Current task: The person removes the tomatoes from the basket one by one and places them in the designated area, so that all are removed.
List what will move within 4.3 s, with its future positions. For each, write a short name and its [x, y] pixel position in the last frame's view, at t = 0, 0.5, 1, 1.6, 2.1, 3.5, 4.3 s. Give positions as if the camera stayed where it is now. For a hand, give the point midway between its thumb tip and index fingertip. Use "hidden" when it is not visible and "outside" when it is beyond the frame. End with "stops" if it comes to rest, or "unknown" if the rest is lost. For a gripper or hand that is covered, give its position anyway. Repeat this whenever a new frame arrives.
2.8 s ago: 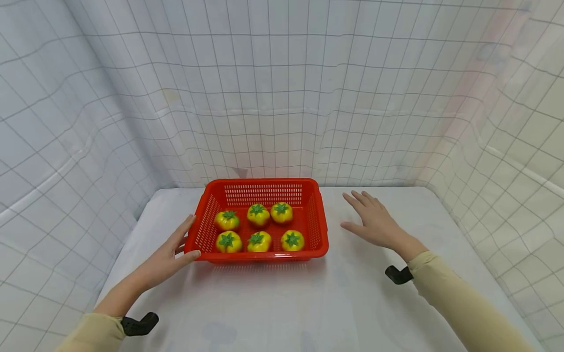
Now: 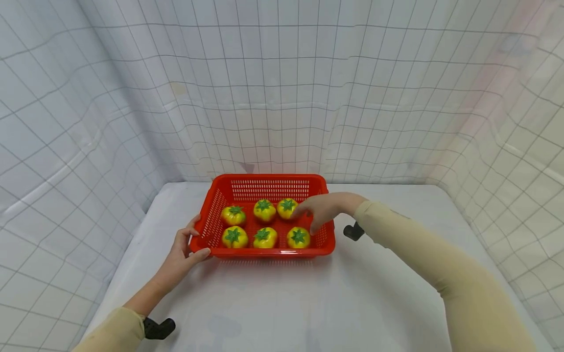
yellow-red tomato: [299, 238] [299, 238] [299, 238] [299, 238] [299, 238] [298, 232] [305, 215]
right hand: [291, 226] [286, 227] [289, 234] [289, 238] [288, 239] [287, 234] [295, 214]

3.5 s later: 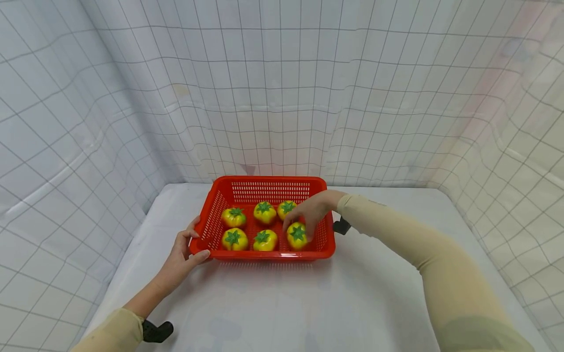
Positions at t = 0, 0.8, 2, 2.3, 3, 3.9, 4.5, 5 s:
yellow-red tomato: [298, 235] [306, 218] [357, 198] [363, 201] [364, 212] [360, 222] stops
right hand: [287, 236] [295, 216] [347, 196] [353, 198] [354, 209] [351, 219] stops

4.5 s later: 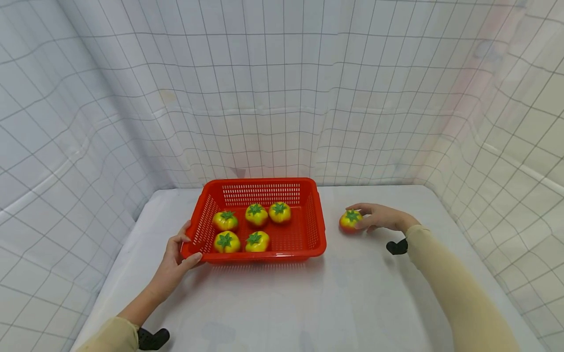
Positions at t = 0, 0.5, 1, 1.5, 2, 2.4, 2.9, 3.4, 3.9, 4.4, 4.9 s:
right hand: [342, 219] [341, 218] [343, 218] [351, 217] [360, 211] [356, 204] [339, 199] [315, 199] [292, 206] [273, 210] [262, 215]

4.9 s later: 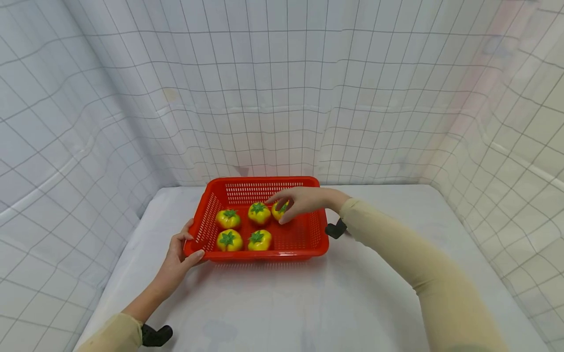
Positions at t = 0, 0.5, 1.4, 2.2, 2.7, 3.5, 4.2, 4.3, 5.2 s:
yellow-red tomato: [259, 241] [259, 241] [259, 241] [258, 241] [258, 241] [259, 241] [260, 241] [261, 241] [265, 230]
right hand: [265, 214] [257, 223] [251, 235] [248, 240] [249, 241] [250, 243] [251, 245] [251, 245] [255, 231]

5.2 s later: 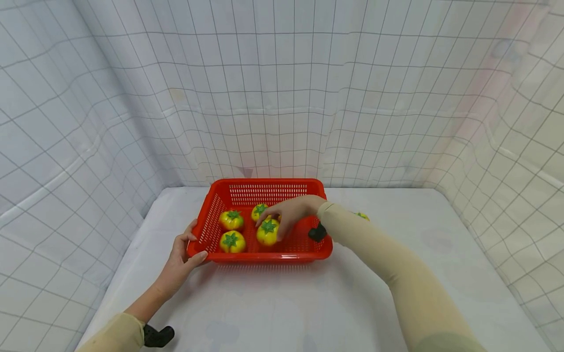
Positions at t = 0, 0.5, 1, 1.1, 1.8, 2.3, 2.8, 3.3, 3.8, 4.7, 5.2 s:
yellow-red tomato: [268, 232] [276, 217] [292, 204] [295, 203] [319, 196] [337, 195] [354, 195] [372, 200] [382, 206] [391, 218] [390, 223]
right hand: [258, 233] [267, 217] [284, 204] [287, 202] [310, 196] [328, 194] [346, 194] [363, 200] [374, 205] [380, 217] [381, 221]

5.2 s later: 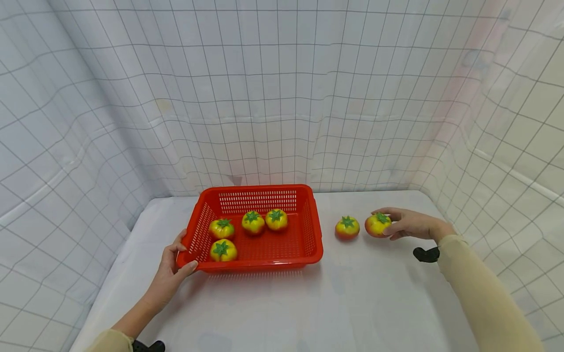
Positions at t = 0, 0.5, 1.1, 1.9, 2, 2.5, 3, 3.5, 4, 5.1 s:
right hand: [369, 223] [370, 226] [368, 229] [367, 229] [367, 229] [367, 229] [369, 228] [383, 222] [381, 210] [332, 207]

